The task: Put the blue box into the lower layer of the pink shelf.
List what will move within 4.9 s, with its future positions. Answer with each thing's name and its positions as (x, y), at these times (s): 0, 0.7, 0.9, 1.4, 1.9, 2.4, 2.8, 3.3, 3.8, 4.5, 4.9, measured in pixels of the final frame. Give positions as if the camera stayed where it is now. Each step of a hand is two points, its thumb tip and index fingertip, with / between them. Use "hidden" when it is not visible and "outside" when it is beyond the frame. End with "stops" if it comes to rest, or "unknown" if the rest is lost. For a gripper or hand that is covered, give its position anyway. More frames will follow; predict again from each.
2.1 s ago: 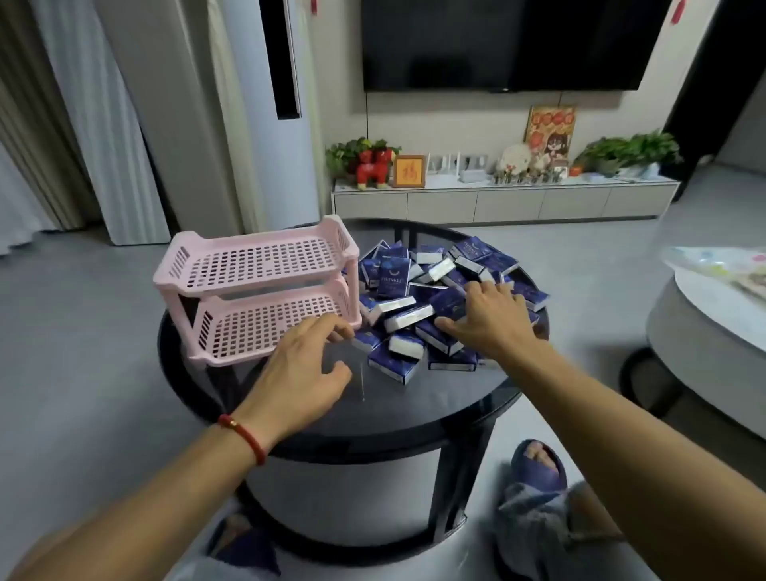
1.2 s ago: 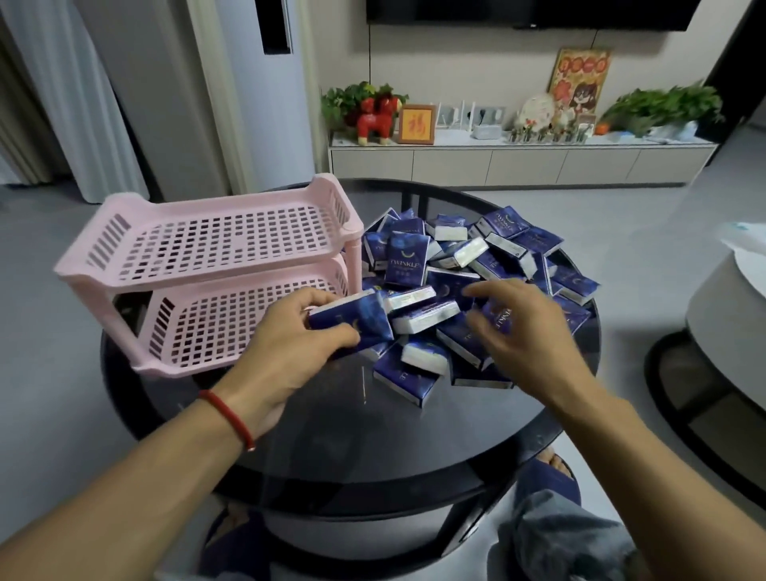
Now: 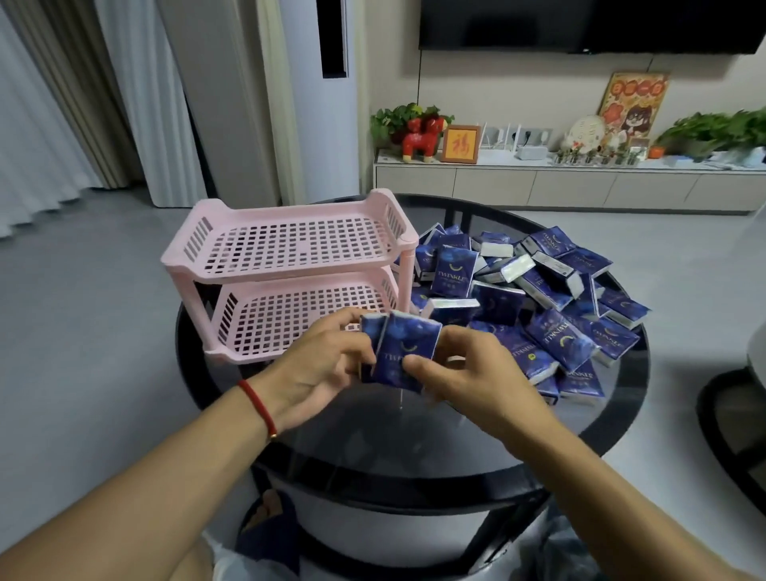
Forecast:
blue tissue pack: (373, 341) (357, 320) (357, 285) (361, 265) hidden hidden hidden hidden hidden hidden hidden
blue tissue pack: (407, 350) (357, 363) (363, 327) (367, 292) stops
blue tissue pack: (469, 362) (469, 362) (469, 362) (469, 362) (469, 362) (469, 362) (469, 362) (475, 354) (439, 357) (405, 356) (407, 369)
left hand: (377, 365)/(392, 331) (365, 369)/(355, 323) (369, 327)/(349, 286) (374, 296)/(358, 271) (367, 300)/(357, 274) (370, 305)/(358, 267) (354, 309)/(330, 267) (377, 360)/(372, 299) (431, 377)/(439, 340) (392, 378)/(420, 323) (423, 411)/(433, 343)
right hand: (405, 360)/(423, 367) (419, 345)/(413, 341) (407, 306)/(418, 285) (400, 283)/(401, 280) (400, 283)/(401, 280) (400, 285)/(402, 280) (468, 292)/(455, 283) (476, 361)/(468, 340) (489, 329)/(476, 337) (463, 349)/(458, 383) (422, 373)/(442, 355)

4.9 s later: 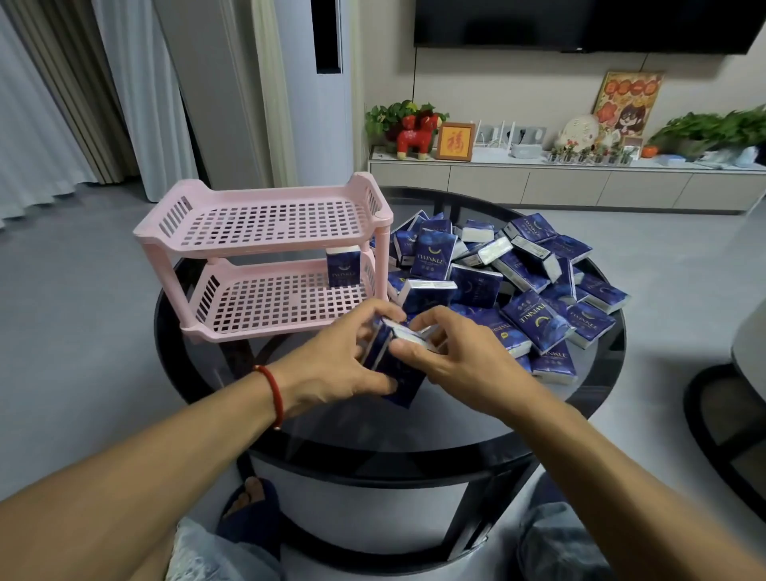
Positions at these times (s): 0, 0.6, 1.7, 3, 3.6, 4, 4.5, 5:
blue tissue pack: (377, 344) (388, 335) (340, 255) stops
blue tissue pack: (406, 365) (390, 361) (348, 279) stops
blue tissue pack: (503, 332) (503, 332) (503, 332) (503, 332) (503, 332) (503, 332) (486, 320) (485, 329)
left hand: (393, 387)/(404, 320) (377, 381)/(378, 331) (342, 290)/(329, 261) (349, 296)/(341, 258) (341, 296)/(327, 276) (382, 351)/(377, 314) (380, 353)/(379, 329) (387, 357)/(385, 318)
right hand: (392, 348)/(414, 333) (383, 376)/(392, 328) (378, 275)/(377, 271) (370, 306)/(361, 266) (416, 329)/(415, 319) (432, 321)/(421, 340) (468, 346)/(469, 351) (514, 314)/(491, 319)

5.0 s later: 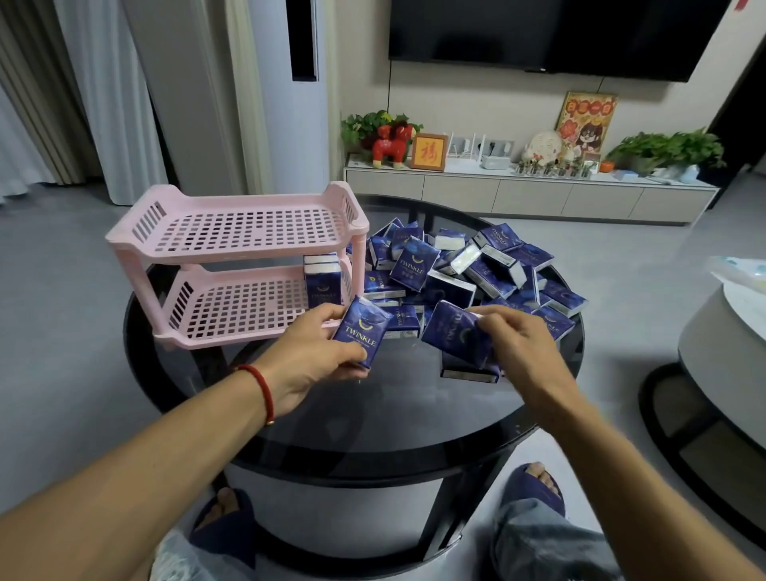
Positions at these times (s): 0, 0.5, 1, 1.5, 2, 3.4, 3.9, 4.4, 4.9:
blue tissue pack: (363, 332) (369, 342) (361, 342) (353, 329) (312, 276) (326, 273) (319, 277) stops
blue tissue pack: (457, 333) (399, 364) (361, 366) (356, 357) (315, 303) (325, 295) (313, 288) stops
blue tissue pack: (414, 264) (414, 264) (414, 264) (414, 264) (414, 264) (414, 264) (416, 273) (331, 331) (319, 303)
left hand: (365, 361)/(363, 323) (355, 383)/(380, 343) (370, 387)/(368, 332) (353, 369)/(350, 322) (315, 314)/(305, 279) (334, 317)/(311, 273) (319, 322)/(300, 273) (319, 337)/(330, 297) (308, 315)/(312, 285)
right hand: (484, 318)/(462, 324) (402, 356)/(406, 328) (360, 379)/(357, 323) (364, 365)/(365, 312) (362, 322)/(371, 278) (417, 292)/(418, 236) (403, 301)/(429, 238) (334, 361)/(323, 291) (340, 310)/(356, 265)

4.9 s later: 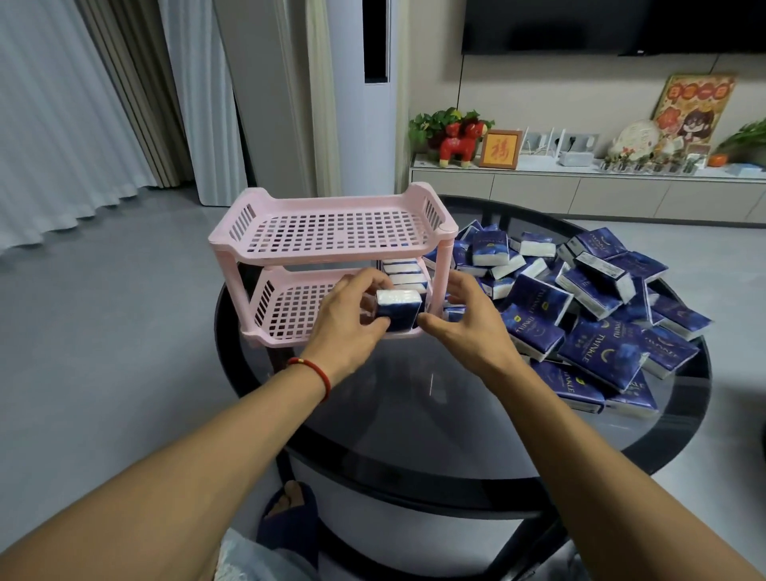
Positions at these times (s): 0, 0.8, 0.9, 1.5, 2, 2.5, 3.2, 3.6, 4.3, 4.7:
blue tissue pack: (470, 330) (470, 330) (470, 330) (470, 330) (470, 330) (470, 330) (461, 337) (466, 374) (428, 347) (425, 332)
blue tissue pack: (531, 329) (531, 329) (531, 329) (531, 329) (531, 329) (531, 329) (531, 329) (506, 319) (471, 345) (435, 360)
left hand: (386, 322)/(393, 290) (396, 320)/(393, 281) (395, 328)/(393, 281) (409, 339)/(387, 256) (393, 337)/(389, 265) (399, 342)/(388, 260) (432, 364)/(424, 330) (459, 369)/(430, 371) (423, 329)/(439, 308) (425, 361)/(441, 310)
right hand: (420, 318)/(437, 270) (407, 311)/(422, 284) (410, 316)/(421, 283) (467, 236)/(428, 257) (460, 217)/(411, 254) (489, 221)/(437, 252) (471, 374)/(461, 358) (523, 348)/(515, 317) (492, 345)/(472, 345) (445, 363)/(449, 353)

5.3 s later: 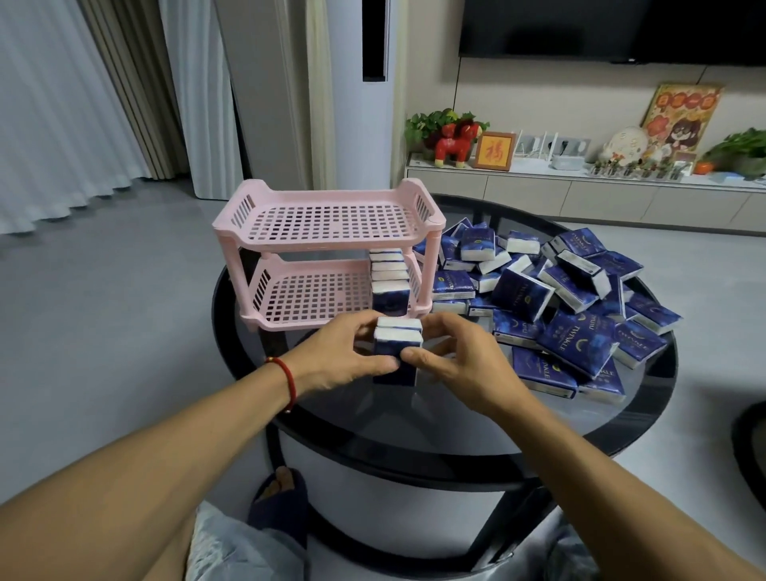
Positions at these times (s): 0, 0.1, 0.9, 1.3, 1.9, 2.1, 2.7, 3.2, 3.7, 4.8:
blue tissue pack: (399, 323) (387, 311) (350, 252) hidden hidden hidden hidden hidden hidden hidden
blue tissue pack: (397, 352) (386, 344) (351, 275) (351, 267) stops
blue tissue pack: (578, 341) (578, 341) (578, 341) (578, 341) (578, 341) (578, 341) (597, 338) (488, 341) (443, 322) (400, 318)
blue tissue pack: (522, 294) (522, 294) (522, 294) (522, 294) (522, 294) (522, 294) (522, 294) (522, 294) (513, 300) (442, 311)
left hand: (393, 365)/(399, 327) (385, 351)/(389, 318) (354, 276)/(336, 253) (354, 286)/(345, 261) (359, 282)/(347, 264) (360, 285)/(349, 265) (348, 327)/(344, 313) (479, 345)/(484, 322) (439, 340)/(440, 320) (409, 299)/(423, 296)
right hand: (402, 347)/(412, 328) (417, 315)/(423, 310) (427, 275)/(425, 278) (428, 274)/(422, 271) (429, 274)/(424, 274) (429, 275)/(425, 276) (545, 341)/(549, 304) (482, 370)/(471, 313) (532, 312)/(542, 290) (465, 334)/(459, 313)

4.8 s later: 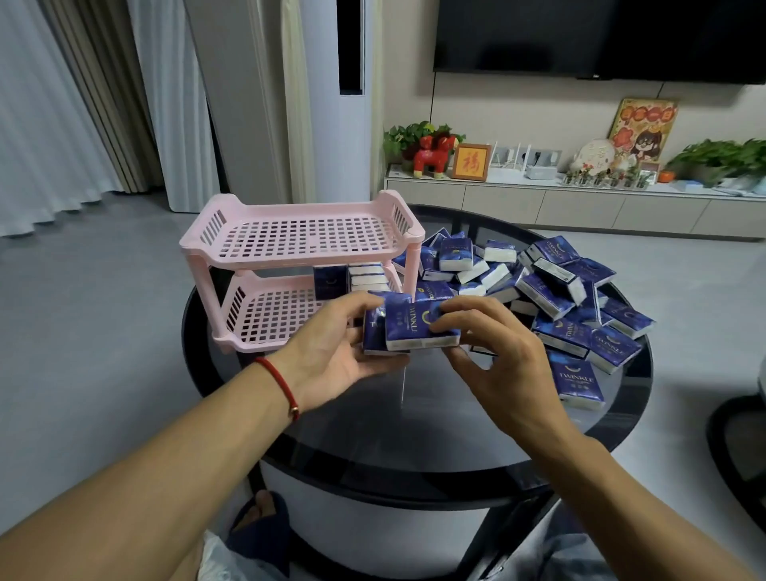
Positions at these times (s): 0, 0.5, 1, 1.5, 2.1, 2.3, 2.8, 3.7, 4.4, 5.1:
blue tissue pack: (377, 332) (379, 325) (375, 339) (307, 279) (331, 273) stops
blue tissue pack: (420, 323) (386, 361) (376, 372) (313, 308) (333, 301) (333, 296) (331, 289) (334, 294) stops
blue tissue pack: (521, 378) (521, 378) (521, 378) (521, 378) (521, 378) (521, 378) (521, 378) (521, 378) (519, 381) (433, 370)
left hand: (386, 311)/(401, 308) (384, 374)/(380, 327) (369, 377)/(377, 329) (312, 309)/(302, 273) (332, 322)/(319, 268) (327, 312)/(322, 273) (348, 304)/(327, 267) (340, 315)/(312, 269) (446, 384)/(450, 347) (416, 371)/(415, 326)
right hand: (444, 346)/(436, 325) (409, 359)/(409, 306) (382, 365)/(385, 327) (409, 304)/(418, 280) (405, 293)/(407, 293) (408, 293)/(408, 293) (406, 293)/(409, 292) (416, 308)/(417, 295) (499, 371)/(492, 372) (496, 360)/(485, 329)

